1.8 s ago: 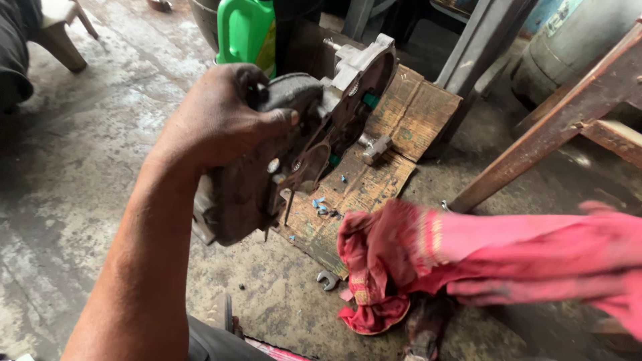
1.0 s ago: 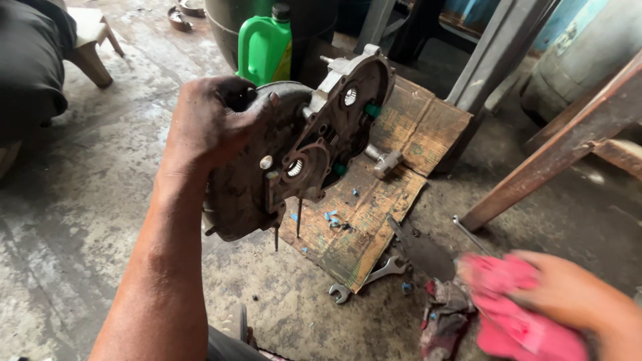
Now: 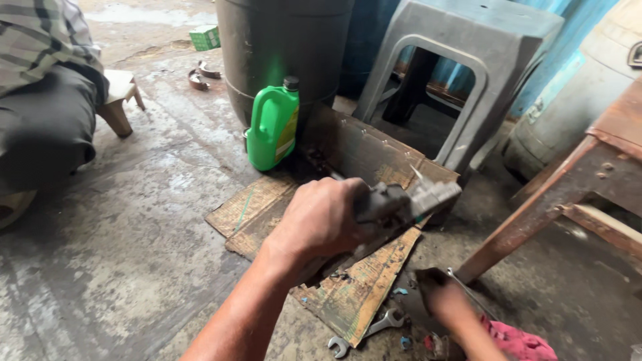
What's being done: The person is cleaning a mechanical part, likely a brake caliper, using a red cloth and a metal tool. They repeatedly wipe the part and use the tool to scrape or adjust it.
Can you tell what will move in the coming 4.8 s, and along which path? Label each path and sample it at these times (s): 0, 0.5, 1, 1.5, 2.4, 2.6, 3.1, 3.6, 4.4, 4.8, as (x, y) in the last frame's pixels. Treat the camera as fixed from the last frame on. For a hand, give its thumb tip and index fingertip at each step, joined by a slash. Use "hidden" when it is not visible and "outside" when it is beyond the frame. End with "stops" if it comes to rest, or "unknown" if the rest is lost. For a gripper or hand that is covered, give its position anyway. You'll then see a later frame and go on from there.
grey metal engine casing: (376, 221) (427, 278) (410, 270) (401, 267) (401, 259) (407, 263) (402, 262) (407, 268) stops
flat metal scraper blade: (433, 279) (499, 276) (490, 273) (488, 263) (470, 268) (501, 274) (472, 272) (500, 279) (498, 278) (499, 286)
left hand: (377, 227)/(361, 206) (424, 288)/(413, 262) (383, 277)/(364, 260) (385, 277)/(369, 260) (391, 266)/(378, 238) (395, 268)/(381, 230) (381, 265)/(374, 232) (385, 278)/(360, 263) (386, 278)/(368, 257) (385, 278)/(366, 259)
right hand: (422, 278)/(422, 278) (490, 262)/(496, 254) (483, 267)/(485, 257) (470, 254)/(480, 244) (468, 249)/(480, 236) (474, 249)/(485, 237) (465, 280)/(467, 268) (461, 264)/(461, 257) (463, 268)/(465, 261) (461, 271)/(462, 266)

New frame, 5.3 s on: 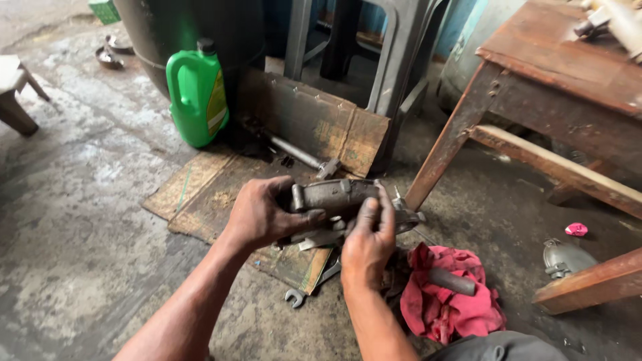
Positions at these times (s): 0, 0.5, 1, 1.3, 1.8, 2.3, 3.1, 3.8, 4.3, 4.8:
flat metal scraper blade: (379, 201) (397, 208) (396, 201) (397, 202) (402, 206) (395, 203) (394, 200) (397, 206) (401, 206) (385, 197)
right hand: (383, 205)/(384, 194) (388, 208)/(391, 202) (391, 203)/(392, 197) (390, 200)/(391, 191) (395, 203)/(397, 198) (395, 200)/(396, 192) (392, 207)/(396, 191) (395, 213)/(397, 197) (394, 203)/(396, 194) (378, 190)/(383, 182)

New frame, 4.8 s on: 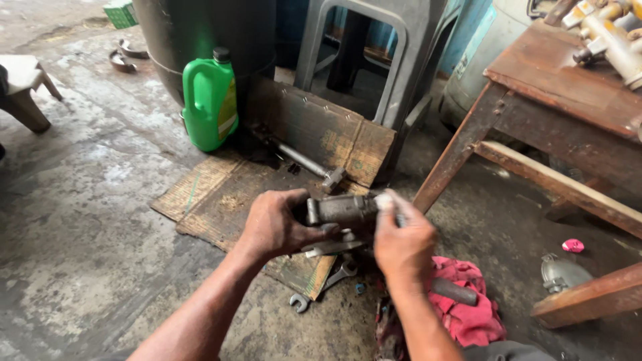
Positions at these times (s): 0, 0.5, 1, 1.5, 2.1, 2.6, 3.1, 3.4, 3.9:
grey metal engine casing: (344, 219) (337, 219) (337, 220) (340, 222) (339, 223) (346, 226) (342, 226) (341, 223) (324, 227)
flat metal scraper blade: (391, 208) (378, 208) (378, 214) (390, 215) (390, 213) (402, 215) (394, 216) (389, 214) (367, 214)
left hand: (331, 231)/(316, 209) (330, 233)/(309, 215) (328, 230)/(319, 203) (329, 232)/(307, 217) (329, 233)/(310, 216) (333, 234)/(313, 217) (332, 234)/(315, 211) (328, 235)/(310, 215) (308, 235)/(293, 220)
right hand: (385, 200)/(390, 193) (380, 205)/(385, 194) (384, 210)/(388, 198) (391, 211)/(394, 197) (383, 208)/(387, 197) (380, 202)/(384, 196) (380, 207)/(384, 195) (376, 209)/(380, 198) (348, 208)/(352, 203)

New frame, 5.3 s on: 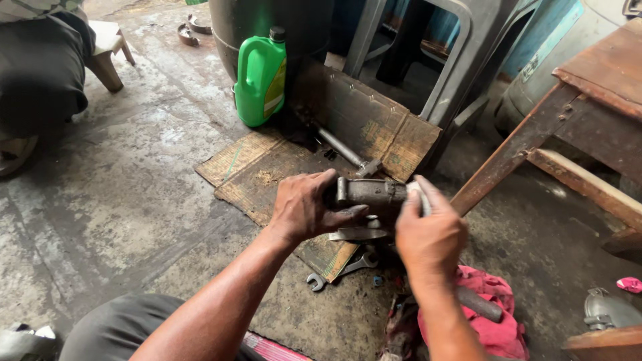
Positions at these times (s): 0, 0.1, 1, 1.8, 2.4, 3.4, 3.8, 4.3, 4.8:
flat metal scraper blade: (419, 197) (396, 191) (348, 198) (366, 197) (388, 196) (390, 202) (354, 205) (369, 201) (398, 196)
left hand: (361, 209)/(332, 189) (361, 213)/(330, 192) (351, 219)/(329, 197) (345, 215)/(324, 200) (348, 220)/(333, 194) (355, 217)/(333, 185) stops
right hand: (409, 189)/(414, 179) (407, 187)/(411, 177) (368, 192)/(376, 175) (357, 197)/(363, 181) (365, 197)/(369, 180) (375, 204)/(386, 181) (368, 208)/(374, 184) (379, 203)/(388, 179) (408, 191)/(413, 181)

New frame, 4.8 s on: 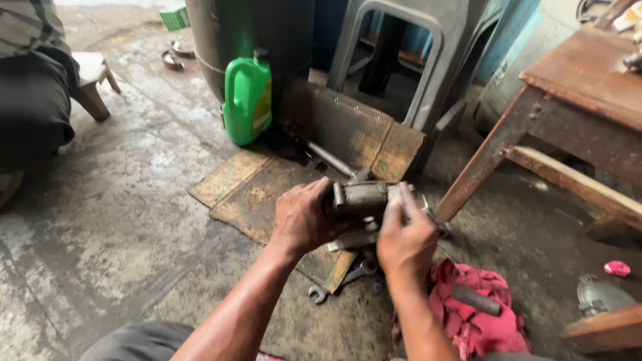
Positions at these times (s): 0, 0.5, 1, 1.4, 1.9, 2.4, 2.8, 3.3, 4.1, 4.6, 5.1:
grey metal engine casing: (363, 208) (365, 203) (367, 203) (363, 206) (362, 204) (360, 208) (363, 208) (362, 210) (376, 209) stops
flat metal scraper blade: (397, 197) (388, 194) (411, 177) (398, 185) (398, 192) (395, 195) (397, 195) (397, 196) (416, 202) (409, 202) (413, 206)
left hand: (356, 217)/(334, 187) (356, 217)/(330, 189) (358, 218)/(333, 190) (355, 220)/(329, 193) (358, 221)/(331, 194) (359, 224)/(329, 198) (355, 225)/(327, 203) (357, 227)/(328, 203) (373, 217)/(363, 189) (369, 220)/(360, 187) (369, 221)/(359, 189)
right hand: (406, 191)/(412, 181) (393, 195)/(402, 176) (404, 187)/(414, 169) (394, 190)/(406, 170) (388, 197)/(399, 177) (395, 198)/(401, 181) (395, 199)/(398, 180) (401, 199)/(402, 182) (399, 194)/(401, 173) (413, 212)/(416, 193) (417, 207)/(417, 196)

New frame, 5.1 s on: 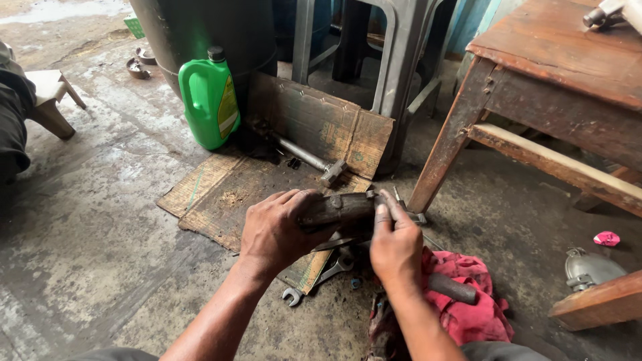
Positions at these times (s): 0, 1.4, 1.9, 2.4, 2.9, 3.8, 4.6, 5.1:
grey metal engine casing: (341, 215) (344, 221) (345, 219) (342, 218) (343, 210) (328, 216) (316, 210) (335, 205)
red cloth: (458, 298) (458, 298) (458, 298) (458, 298) (437, 300) (349, 207) (326, 191) (424, 244)
flat metal scraper blade: (385, 206) (393, 211) (393, 211) (377, 222) hidden hidden hidden hidden
left hand: (334, 228)/(319, 195) (333, 234)/(319, 203) (336, 233)/(320, 204) (331, 235)/(317, 195) (331, 224)/(321, 183) (322, 217)/(307, 165) (314, 217)/(293, 191) (322, 221)/(294, 194)
right hand: (388, 207)/(390, 194) (387, 208)/(386, 196) (385, 210)/(387, 199) (368, 226)/(381, 204) (448, 250)/(458, 253) (355, 220)/(354, 213) (321, 201)/(324, 186) (426, 190)/(434, 167)

